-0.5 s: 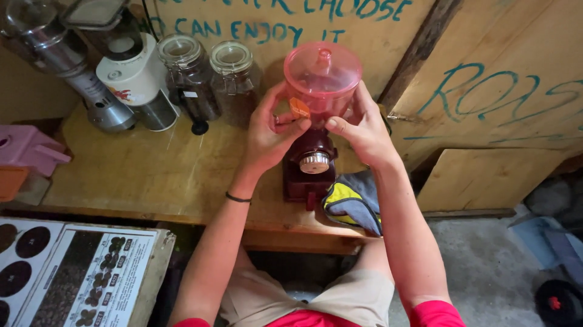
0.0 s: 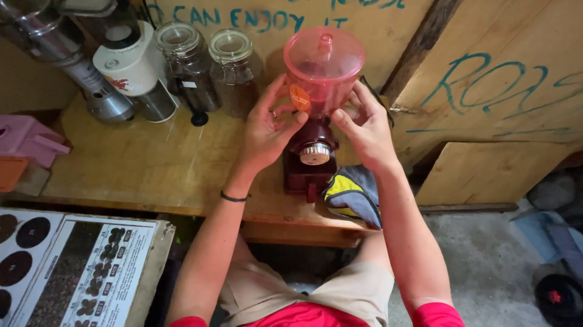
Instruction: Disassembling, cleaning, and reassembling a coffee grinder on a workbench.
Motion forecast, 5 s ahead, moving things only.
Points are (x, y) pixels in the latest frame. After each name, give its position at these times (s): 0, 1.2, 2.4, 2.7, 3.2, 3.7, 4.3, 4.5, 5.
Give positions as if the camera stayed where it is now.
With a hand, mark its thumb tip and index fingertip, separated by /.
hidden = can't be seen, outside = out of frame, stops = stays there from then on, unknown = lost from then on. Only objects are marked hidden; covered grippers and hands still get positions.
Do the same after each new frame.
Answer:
grey and yellow cloth: (353, 195) (354, 189) (348, 221) (353, 216) (359, 218) (362, 184) (372, 181) stops
red screwdriver handle: hidden (386, 165) (386, 165) (386, 165) (386, 165) (386, 165) (389, 163) (391, 163) (368, 195)
small metal screwdriver bit: hidden (372, 157) (372, 157) (372, 157) (372, 157) (372, 157) (374, 156) (376, 154) (365, 183)
left hand: (308, 116)/(286, 75) (309, 215)/(307, 205) (346, 220)/(349, 221) (339, 208)/(345, 221) (351, 202)/(342, 216) (361, 209)/(366, 192) (362, 208)/(355, 200) (363, 204)/(362, 196) (368, 188)/(368, 181)
right hand: (331, 112)/(340, 76) (357, 210)/(351, 189) (359, 223)/(354, 204) (360, 221)/(358, 212) (358, 213)/(361, 200) (357, 204)/(359, 169) (381, 162)/(383, 156) (382, 161)/(384, 156) (367, 201)/(369, 190)

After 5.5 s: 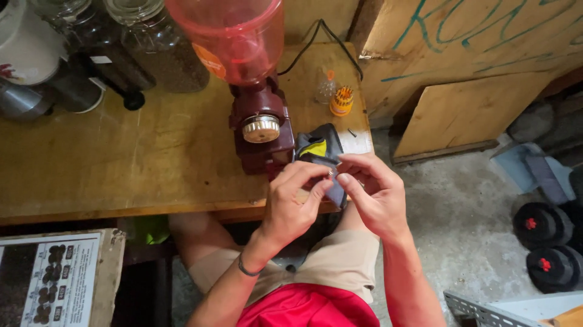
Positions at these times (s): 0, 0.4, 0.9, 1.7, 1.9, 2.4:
red screwdriver handle: (328, 179) (336, 167) (340, 136) (348, 122) stops
small metal screwdriver bit: (333, 170) (344, 159) (374, 103) (347, 78) (346, 76) (346, 87)
left hand: (331, 178)/(333, 172) (344, 169)/(348, 165) (344, 137)/(344, 130) (349, 111)/(346, 109) stops
right hand: (340, 176)/(341, 157) (346, 163)/(345, 159) (385, 100)/(384, 95) (347, 75)/(344, 70) (349, 75)/(344, 71) (350, 84)/(345, 84)

